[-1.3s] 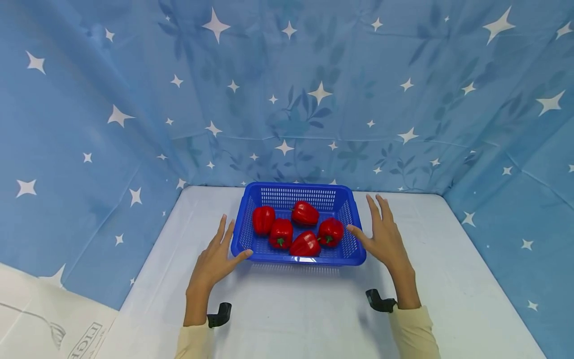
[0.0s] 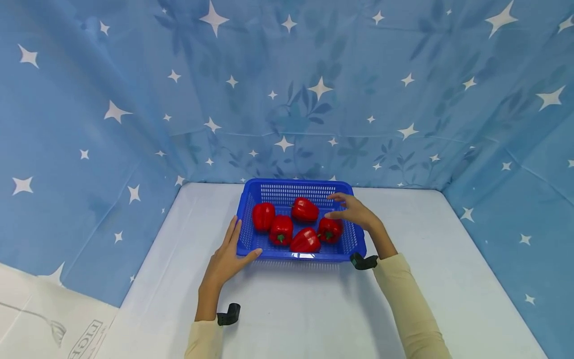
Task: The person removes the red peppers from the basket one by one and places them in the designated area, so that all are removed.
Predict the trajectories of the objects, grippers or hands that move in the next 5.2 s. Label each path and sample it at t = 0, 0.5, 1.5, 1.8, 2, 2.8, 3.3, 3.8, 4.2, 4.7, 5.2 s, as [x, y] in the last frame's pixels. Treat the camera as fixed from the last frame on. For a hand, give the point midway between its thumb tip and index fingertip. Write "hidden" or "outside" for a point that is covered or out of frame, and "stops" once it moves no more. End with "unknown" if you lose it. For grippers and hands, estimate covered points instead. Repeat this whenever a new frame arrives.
red bell pepper: [330, 229] [330, 229] [329, 230] [329, 230] [327, 231] [327, 227] [325, 223] [325, 219] [327, 212] [327, 208] [333, 194]
right hand: [332, 207] [331, 217] [331, 230] [331, 232] [331, 232] [330, 228] [330, 225] [330, 221] [330, 216] [332, 209] [339, 193]

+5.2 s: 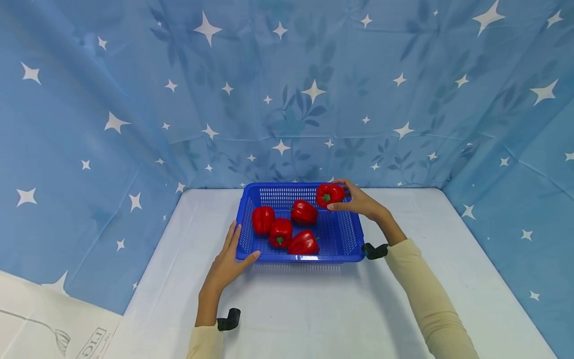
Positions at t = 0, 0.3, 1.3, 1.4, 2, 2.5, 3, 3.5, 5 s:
red bell pepper: [330, 195] [341, 189] [376, 200] [376, 203] [375, 212] stops
right hand: [337, 194] [345, 189] [383, 195] [384, 199] [383, 209] [386, 210] [386, 210] [386, 210] [404, 187]

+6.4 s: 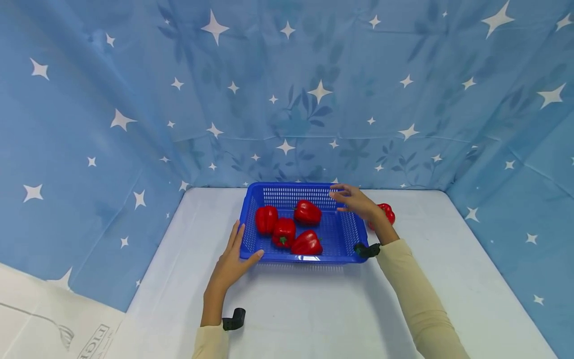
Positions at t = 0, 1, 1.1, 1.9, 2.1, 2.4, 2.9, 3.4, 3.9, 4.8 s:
red bell pepper: [308, 212] [308, 212] [308, 212] [307, 212] [306, 212] [307, 212] [306, 212] [309, 212] [311, 208] [319, 201]
right hand: [336, 191] [318, 203] [317, 204] [312, 207] [311, 208] [309, 208] [310, 210] [312, 209] [317, 204] [322, 198]

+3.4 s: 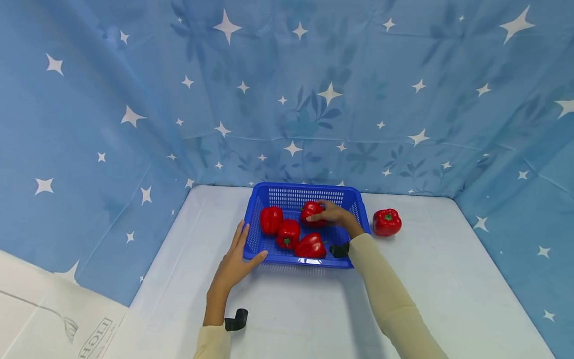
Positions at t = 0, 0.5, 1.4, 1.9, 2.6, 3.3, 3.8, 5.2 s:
red bell pepper: [314, 214] [317, 210] [325, 204] [334, 197] [381, 186] [421, 200] [424, 218] [414, 224]
right hand: [317, 212] [322, 207] [328, 201] [337, 192] [387, 179] [430, 193] [435, 212] [419, 220]

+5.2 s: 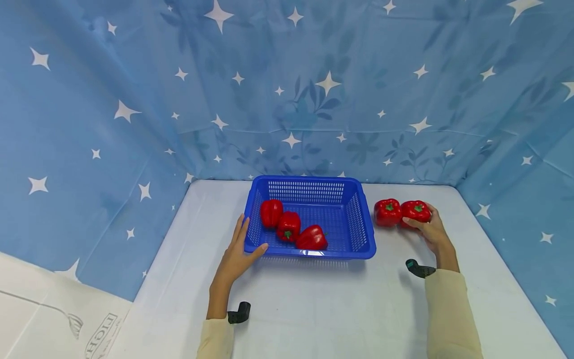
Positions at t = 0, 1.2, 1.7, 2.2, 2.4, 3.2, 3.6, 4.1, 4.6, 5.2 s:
right hand: [421, 209] [421, 212] [423, 212] [425, 210] [427, 210] [455, 179] [414, 167] [363, 177] [332, 199] [319, 220]

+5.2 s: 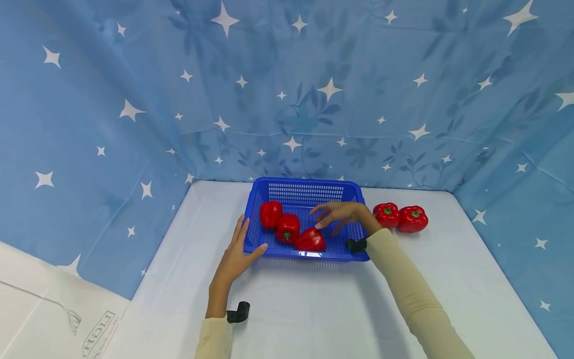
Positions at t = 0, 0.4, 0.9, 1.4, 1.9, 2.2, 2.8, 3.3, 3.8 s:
red bell pepper: [310, 240] [310, 240] [311, 240] [312, 242] [313, 242] [316, 240] [318, 230] [321, 219] [327, 212]
right hand: [318, 222] [316, 228] [316, 235] [318, 237] [318, 235] [321, 233] [321, 224] [323, 214] [328, 205]

